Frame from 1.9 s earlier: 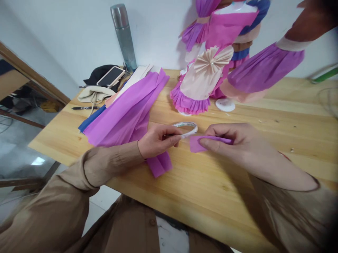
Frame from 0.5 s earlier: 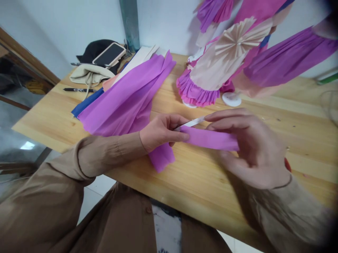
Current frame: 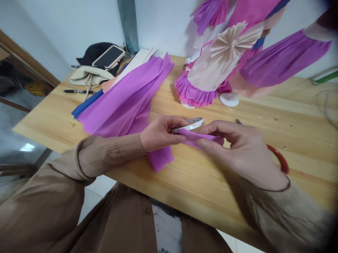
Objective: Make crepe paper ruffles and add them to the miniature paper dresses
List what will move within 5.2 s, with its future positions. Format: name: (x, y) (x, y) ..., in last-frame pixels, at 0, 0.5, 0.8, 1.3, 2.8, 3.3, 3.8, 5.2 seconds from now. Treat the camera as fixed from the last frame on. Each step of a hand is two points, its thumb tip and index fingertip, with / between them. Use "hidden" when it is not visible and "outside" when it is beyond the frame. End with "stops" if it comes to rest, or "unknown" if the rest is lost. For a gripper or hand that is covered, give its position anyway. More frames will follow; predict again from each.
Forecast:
small purple crepe paper strip: (201, 138) (211, 140) (209, 138) (206, 139) (202, 143) (200, 143) stops
left hand: (191, 144)/(192, 135) (189, 139)/(190, 140) (190, 138)/(190, 141) (192, 139)/(193, 143) (193, 141)/(184, 146) (190, 140)/(184, 145) (188, 136)/(183, 143) (191, 137)/(189, 145)
right hand: (195, 136)/(198, 140) (207, 135)/(210, 138) (200, 134)/(207, 136) (201, 134)/(204, 140) (195, 137)/(198, 145) (194, 137)/(196, 146) (192, 138)/(195, 142) (193, 136)/(204, 141)

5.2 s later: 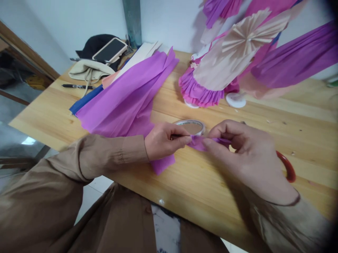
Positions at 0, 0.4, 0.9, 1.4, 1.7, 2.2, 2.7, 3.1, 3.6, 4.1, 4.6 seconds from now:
white tape roll: (190, 129) (188, 127) (185, 122) (185, 121) (189, 126) (189, 127) (187, 125) (186, 126) (187, 127) (189, 129) (186, 124)
small purple crepe paper strip: (204, 143) (206, 138) (207, 128) (206, 128) (205, 137) (206, 142) (207, 141) (206, 144) (205, 144) (206, 144) (201, 138)
left hand: (194, 139)/(192, 147) (195, 138)/(189, 145) (193, 132)/(188, 141) (191, 131)/(186, 141) (191, 136)/(186, 144) (188, 141)/(191, 143) (190, 141)/(181, 150) (191, 141)/(183, 151) (192, 142)/(184, 152) (189, 144)/(182, 154) (189, 140)/(181, 148)
right hand: (197, 139)/(208, 145) (200, 135)/(205, 132) (187, 140)/(189, 141) (205, 134)/(197, 134) (213, 125)/(212, 129) (196, 140)/(197, 144) (196, 140)/(200, 146) (194, 142)/(197, 147) (194, 140)/(200, 146) (195, 140)/(206, 146) (207, 131)/(209, 134)

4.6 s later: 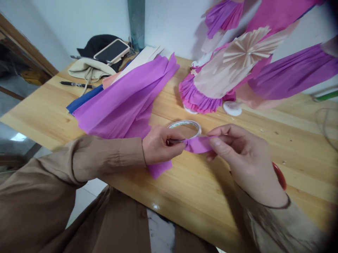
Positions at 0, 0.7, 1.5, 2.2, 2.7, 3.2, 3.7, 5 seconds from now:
small purple crepe paper strip: (200, 145) (200, 135) (202, 144) (198, 147) (198, 147) (198, 147) (200, 146) (197, 144)
left hand: (187, 145)/(179, 153) (189, 141)/(182, 151) (188, 147)/(180, 154) (188, 146)/(180, 154) (187, 147)/(179, 155) (186, 148)/(174, 155) (188, 150)/(174, 159) (192, 142)/(182, 151)
right hand: (206, 138)/(208, 141) (185, 148)/(190, 151) (196, 142)/(200, 146) (194, 146)/(198, 154) (193, 146)/(197, 155) (190, 143)/(194, 152) (193, 143)/(198, 155) (197, 142)/(195, 148)

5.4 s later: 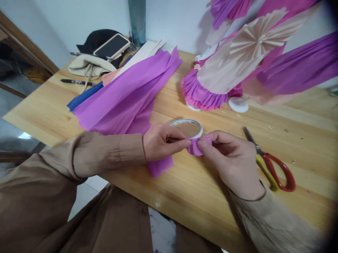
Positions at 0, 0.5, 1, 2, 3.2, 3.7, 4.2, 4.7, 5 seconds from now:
right hand: (194, 142)/(197, 149) (190, 144)/(195, 147) (191, 145)/(189, 148) (194, 147)/(194, 153) (192, 144)/(196, 153) (192, 148)/(196, 156) (190, 147)/(189, 157) (193, 146)/(195, 150) (194, 148)/(193, 150)

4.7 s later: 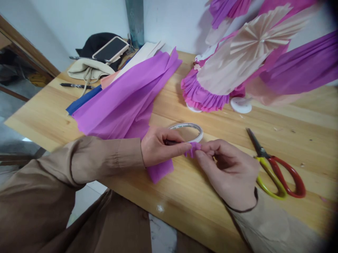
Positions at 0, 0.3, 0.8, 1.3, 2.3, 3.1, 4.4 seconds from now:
white tape roll: (185, 134) (185, 133) (186, 133) (185, 134) (191, 141) (200, 129) (196, 128)
small purple crepe paper strip: (193, 148) (193, 149) (194, 149) (193, 151) (193, 157) (186, 136) (184, 139)
left hand: (200, 148)/(191, 156) (198, 150)/(189, 157) (196, 152)/(189, 155) (196, 154)/(187, 155) (199, 158)/(190, 160) (184, 128)/(184, 126) (188, 134)/(182, 126)
right hand: (194, 150)/(195, 155) (194, 153)/(194, 155) (195, 153)/(196, 158) (197, 153)/(199, 160) (220, 143)/(213, 139) (208, 140)/(202, 139) (206, 141)/(197, 140)

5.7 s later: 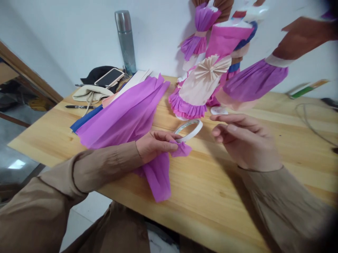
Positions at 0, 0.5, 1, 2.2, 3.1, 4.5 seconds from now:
white tape roll: (188, 131) (190, 127) (193, 127) (197, 133) (199, 136) (201, 143)
small purple crepe paper strip: (181, 149) (184, 147) (185, 148) (187, 157) (188, 159) (197, 160)
red and yellow scissors: (251, 159) (251, 159) hidden (217, 175) (218, 177) (273, 183)
left hand: (181, 150)/(176, 144) (181, 147)/(175, 142) (179, 147)/(176, 142) (184, 156)/(181, 150) (184, 157)/(180, 152) (196, 162)/(196, 159)
right hand: (223, 126)/(220, 121) (251, 163)/(252, 155) unknown

